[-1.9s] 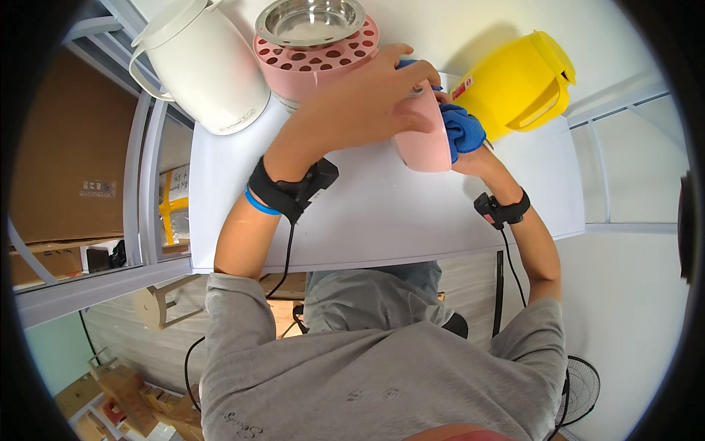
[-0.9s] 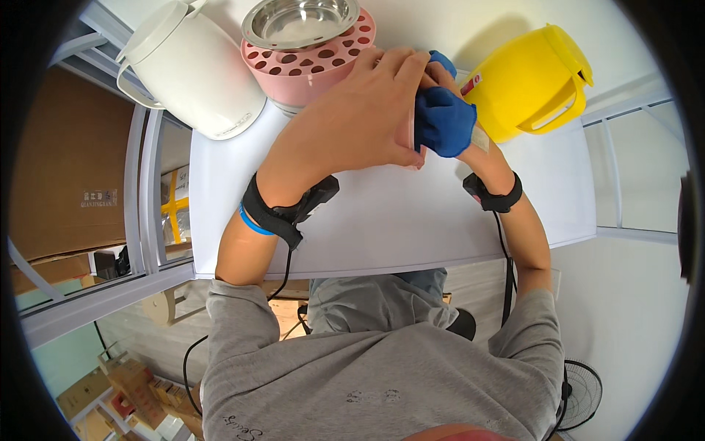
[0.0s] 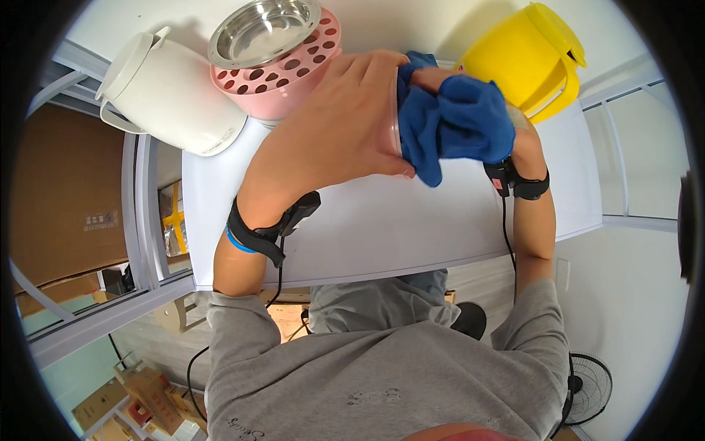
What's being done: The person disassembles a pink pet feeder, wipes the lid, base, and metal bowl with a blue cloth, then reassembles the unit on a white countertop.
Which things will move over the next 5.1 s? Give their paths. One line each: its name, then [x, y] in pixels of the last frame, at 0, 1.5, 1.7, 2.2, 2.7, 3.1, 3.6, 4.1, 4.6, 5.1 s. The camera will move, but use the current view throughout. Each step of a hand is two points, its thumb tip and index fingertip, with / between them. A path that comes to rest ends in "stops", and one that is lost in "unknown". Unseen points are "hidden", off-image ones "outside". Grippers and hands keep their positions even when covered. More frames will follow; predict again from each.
pink plastic lid with gray clips: [394, 132] [397, 137] [402, 138] [403, 145] [399, 132] [399, 145] [398, 135] [397, 134] [403, 106] [406, 94]
blue cloth: [452, 121] [433, 123] [443, 122] [458, 107] [434, 143] [460, 107] [451, 98] [442, 98] [452, 91] [450, 99]
left hand: [406, 163]/[410, 62] [405, 155]/[425, 67] [415, 163]/[430, 77] [401, 159]/[427, 63] [405, 163]/[428, 65] [395, 157]/[425, 66] [379, 151]/[421, 63] [382, 154]/[427, 65] [389, 155]/[414, 40] [395, 139]/[431, 35]
right hand: [434, 129]/[416, 91] [409, 143]/[399, 109] [423, 149]/[410, 116] [433, 90]/[432, 70] [422, 137]/[408, 116] [442, 104]/[439, 80] [435, 89]/[418, 39] [440, 89]/[432, 50] [463, 65]/[454, 42] [454, 72]/[442, 45]

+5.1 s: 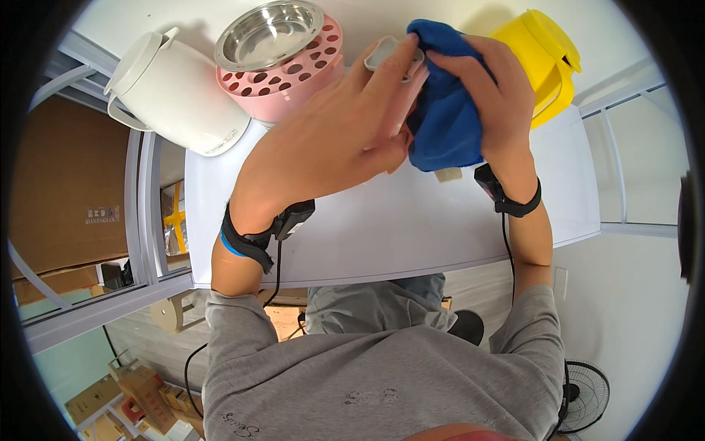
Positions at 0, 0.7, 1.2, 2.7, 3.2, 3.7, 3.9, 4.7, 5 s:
pink plastic lid with gray clips: [403, 99] [402, 88] [397, 93] [400, 87] [397, 90] [387, 100] [396, 91] [399, 81] [402, 75]
blue cloth: [446, 105] [453, 101] [459, 100] [449, 102] [446, 106] [427, 121] [441, 111] [451, 115] [452, 116]
left hand: [393, 143]/[428, 42] [393, 126]/[408, 34] [383, 107]/[390, 41] [373, 114]/[394, 37] [388, 107]/[398, 34] [367, 110]/[402, 49] [372, 91]/[400, 13] [391, 104]/[404, 15] [398, 108]/[410, 15]
right hand: [451, 78]/[439, 52] [460, 75]/[450, 50] [486, 62]/[478, 37] [462, 65]/[463, 38] [459, 73]/[455, 42] [429, 102]/[416, 80] [447, 83]/[446, 53] [451, 89]/[457, 59] [458, 77]/[469, 50]

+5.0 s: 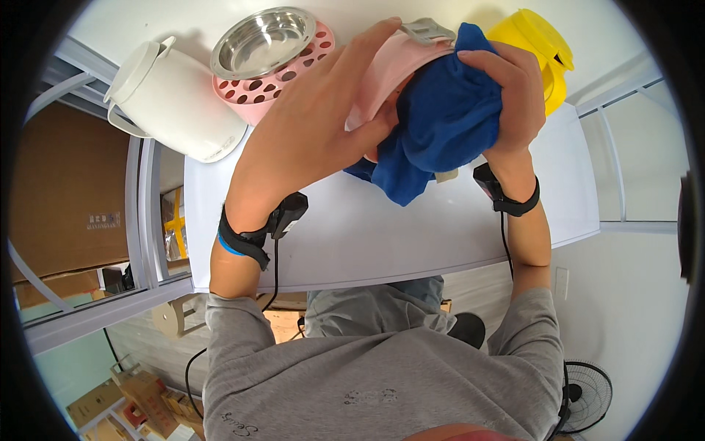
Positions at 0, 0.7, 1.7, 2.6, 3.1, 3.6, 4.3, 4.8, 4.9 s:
pink plastic lid with gray clips: [391, 80] [400, 87] [377, 103] [373, 137] [374, 137] [399, 137] [399, 140] [398, 131] [399, 128]
blue cloth: [438, 119] [434, 129] [399, 137] [414, 199] [410, 203] stops
left hand: [389, 113]/[397, 20] [385, 135]/[400, 41] [363, 120]/[383, 70] [348, 89]/[370, 70] [351, 92]/[373, 67] [346, 177]/[389, 143] [346, 180]/[365, 155] [375, 196]/[365, 164] [376, 191]/[365, 161]
right hand: [449, 80]/[458, 52] [442, 88]/[449, 55] [450, 78]/[437, 46] [476, 140]/[428, 109] [427, 138]/[410, 99] [433, 111]/[426, 98] [433, 109]/[437, 109] [425, 121]/[409, 78] [426, 123]/[413, 78]

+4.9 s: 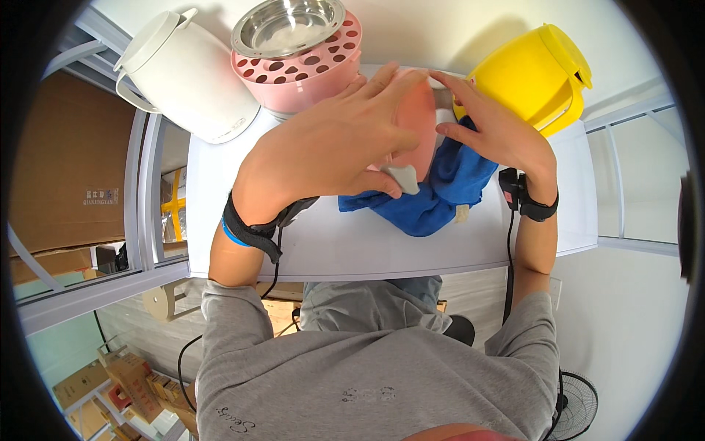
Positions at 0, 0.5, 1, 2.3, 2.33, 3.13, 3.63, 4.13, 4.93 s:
pink plastic lid with gray clips: [416, 125] [421, 134] [413, 108] [390, 78] [390, 78] [364, 70] [385, 110] [367, 153] [374, 164]
blue cloth: [428, 200] [428, 200] [428, 200] [413, 130] [414, 130] [397, 128] [424, 106] [402, 108] [421, 108]
left hand: [390, 185]/[382, 154] [425, 142]/[417, 104] [412, 87]/[427, 59] [388, 94]/[370, 90] [389, 93]/[368, 93] [380, 105]/[374, 81] [404, 124]/[359, 99] [385, 155]/[373, 63] [397, 155]/[363, 127]
right hand: [442, 122]/[433, 77] [461, 147]/[476, 134] [449, 216]/[414, 165] [451, 83]/[450, 55] [452, 83]/[451, 56] [405, 122]/[418, 43] [449, 89]/[430, 44] [399, 125]/[390, 60] [419, 111]/[406, 51]

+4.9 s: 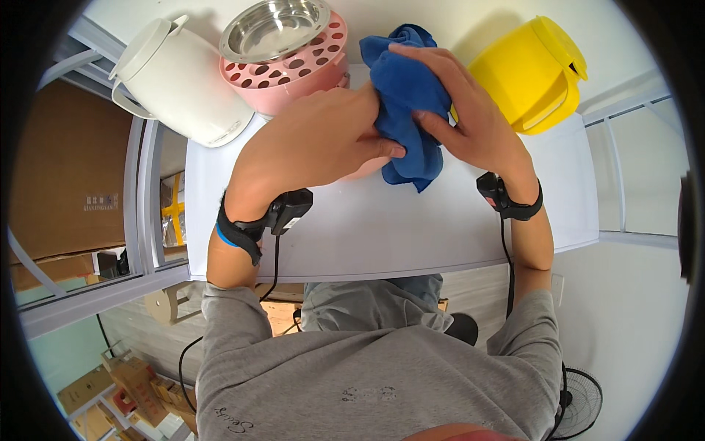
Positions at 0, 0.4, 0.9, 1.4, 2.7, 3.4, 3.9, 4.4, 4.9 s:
pink plastic lid with gray clips: [369, 163] [401, 106] [404, 84] [409, 81] [405, 104] [409, 95] [429, 66] [416, 40] [405, 30]
blue cloth: [408, 105] [447, 79] [451, 99] [448, 125] [459, 100] [477, 87] [457, 125] [455, 135] [428, 140]
left hand: [392, 153]/[357, 126] [410, 133]/[389, 80] [420, 127]/[401, 73] [420, 119]/[391, 69] [395, 173]/[416, 114] [405, 169]/[426, 113] [428, 113]/[419, 29] [390, 61]/outside [387, 50]/outside
right hand: [412, 109]/[396, 49] [475, 69]/[463, 4] [470, 69]/[477, 11] [457, 74]/[453, 53] [454, 49]/[454, 26] [479, 48]/[457, 30] [491, 43]/[473, 33] [460, 61]/[449, 33] [421, 138]/[428, 84]

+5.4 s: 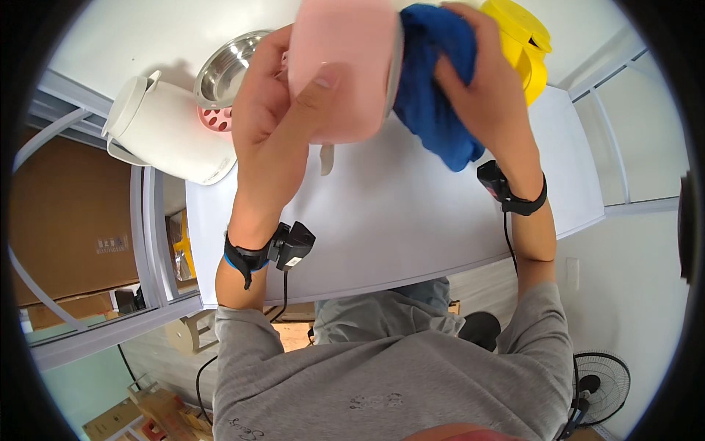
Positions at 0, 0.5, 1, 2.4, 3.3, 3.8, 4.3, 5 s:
pink plastic lid with gray clips: [344, 68] [337, 69] [303, 66] [301, 62] [347, 82] [306, 65] [352, 64] [362, 82]
blue cloth: [432, 86] [405, 110] [402, 126] [386, 146] [410, 123] [392, 161] [396, 142] [417, 168]
left hand: [324, 71]/[317, 26] [312, 49]/[310, 29] [210, 47]/[246, 31] [253, 41]/[271, 38] [310, 51]/[329, 48] [249, 41]/[270, 34] [330, 54]/[343, 49] [380, 99]/[356, 54]
right hand: [442, 66]/[448, 13] [413, 91]/[438, 30] [396, 93]/[401, 54] [375, 124]/[378, 92] [447, 61]/[443, 19] [377, 128]/[381, 103] [412, 98]/[401, 56] [404, 107]/[403, 48]

